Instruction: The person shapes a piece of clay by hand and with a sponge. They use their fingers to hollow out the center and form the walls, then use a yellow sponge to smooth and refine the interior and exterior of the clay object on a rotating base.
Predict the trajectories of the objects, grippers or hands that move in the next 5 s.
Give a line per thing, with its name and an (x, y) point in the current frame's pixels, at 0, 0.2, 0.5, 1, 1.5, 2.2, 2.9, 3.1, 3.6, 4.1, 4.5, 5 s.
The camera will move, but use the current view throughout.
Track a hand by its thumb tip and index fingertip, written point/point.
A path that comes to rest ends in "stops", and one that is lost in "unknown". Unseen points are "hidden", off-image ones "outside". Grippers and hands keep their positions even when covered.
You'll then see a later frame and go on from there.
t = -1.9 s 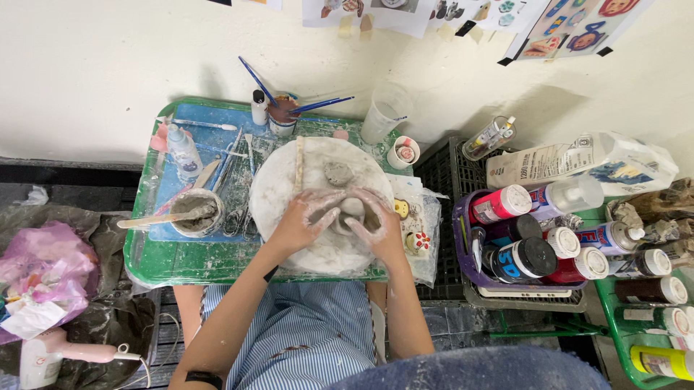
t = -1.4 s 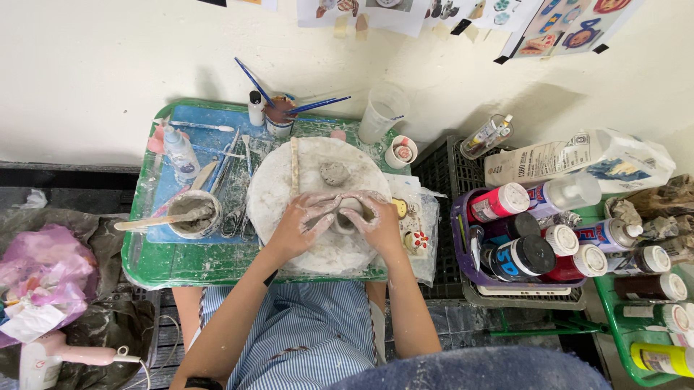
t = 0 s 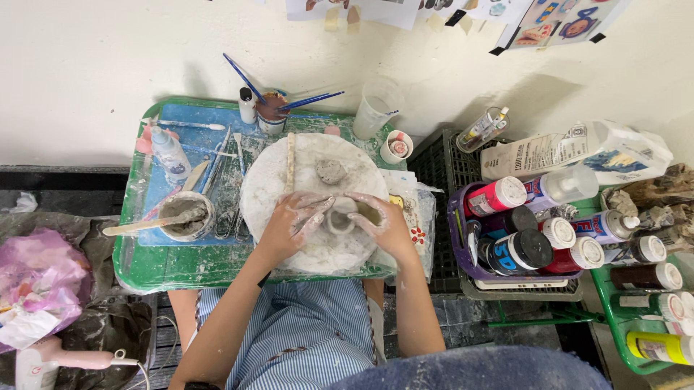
small hollow gray clay pot: (342, 216) (342, 215) (343, 217) (342, 216) (342, 217) (344, 215) (338, 215) (334, 216) (311, 212) (305, 205) (296, 203) (300, 210)
yellow sponge: (370, 214) (370, 214) (370, 214) (370, 214) (370, 214) (370, 214) (370, 214) (355, 226) (324, 251) (307, 244) (299, 245) (306, 248)
wooden modeling stick: (291, 163) (291, 163) (291, 163) (291, 163) (291, 163) (291, 163) (291, 163) (292, 160) (326, 157) (343, 161) (349, 170) (350, 172)
gray clay lump: (330, 171) (330, 171) (330, 171) (330, 171) (330, 171) (330, 171) (330, 171) (333, 172) (349, 188) (352, 195) (351, 203) hidden
left hand: (316, 224)/(323, 205) (319, 225)/(328, 201) (320, 229)/(329, 209) (318, 228)/(328, 207) (308, 226)/(323, 208) (338, 227)/(346, 198) (327, 229)/(333, 198) (306, 233)/(319, 199) (322, 229)/(314, 198) (288, 194)/(296, 177) (297, 226)/(274, 188) (296, 236)/(272, 190)
right hand: (350, 219)/(351, 196) (359, 217)/(355, 192) (340, 219)/(346, 191) (340, 219)/(351, 189) (340, 224)/(342, 188) (342, 229)/(360, 195) (346, 228)/(351, 197) (356, 227)/(363, 201) (336, 232)/(329, 197) (323, 235)/(324, 199) (310, 234)/(321, 194) (312, 231)/(320, 195)

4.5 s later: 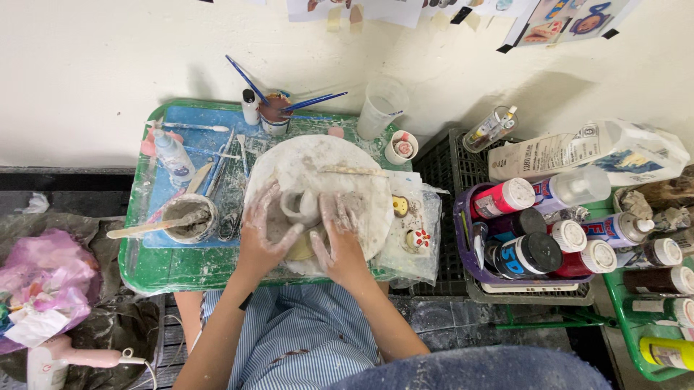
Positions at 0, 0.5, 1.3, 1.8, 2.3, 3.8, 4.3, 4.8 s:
left hand: (299, 228)/(277, 189) (299, 237)/(275, 191) (279, 245)/(254, 202) (279, 242)/(257, 202) (285, 245)/(262, 206) (307, 243)/(264, 174) (304, 241)/(261, 173) (301, 238)/(263, 180)
right hand: (313, 235)/(324, 195) (315, 232)/(323, 197) (311, 243)/(333, 182) (317, 236)/(325, 194) (310, 239)/(319, 189) (340, 250)/(340, 228) (343, 227)/(329, 192) (337, 235)/(330, 200)

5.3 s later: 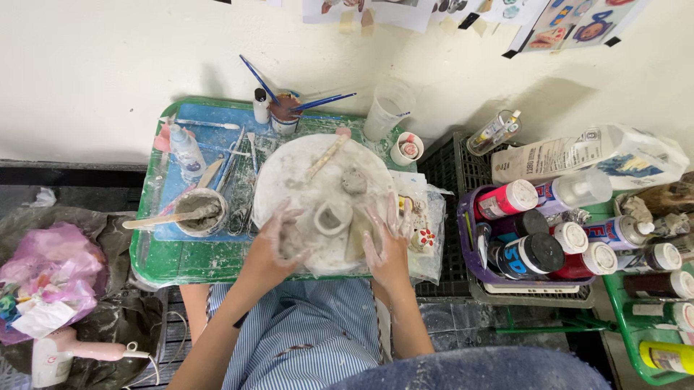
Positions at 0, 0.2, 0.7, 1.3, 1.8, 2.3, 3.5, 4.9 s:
small hollow gray clay pot: (333, 217) (338, 217) (342, 215) (344, 214) (343, 214) (346, 211) (355, 209) (362, 201)
yellow sponge: (359, 237) (363, 235) (372, 218) stops
wooden modeling stick: (326, 156) (322, 157) (320, 154) (320, 154) (320, 154) (320, 154) (311, 158) (298, 166)
gray clay lump: (355, 181) (354, 176) (352, 172) (352, 172) (352, 172) (352, 172) (347, 169) (336, 164)
left hand: (309, 252)/(288, 198) (337, 257)/(322, 194) (344, 252)/(330, 190) (342, 253)/(331, 197) (341, 248)/(330, 195) (333, 247)/(325, 206) (339, 258)/(326, 209) (333, 241)/(323, 195)
right hand: (368, 236)/(369, 209) (357, 241)/(364, 207) (352, 222)/(361, 204) (346, 219)/(347, 193) (351, 219)/(364, 196) (354, 217)/(367, 190) (343, 207)/(359, 177) (373, 192)/(383, 162)

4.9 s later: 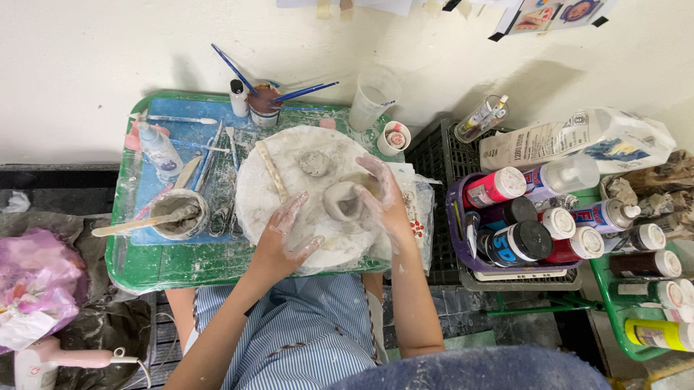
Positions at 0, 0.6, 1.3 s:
right hand: (357, 190)/(365, 158) (344, 204)/(344, 183) (353, 218)/(370, 172)

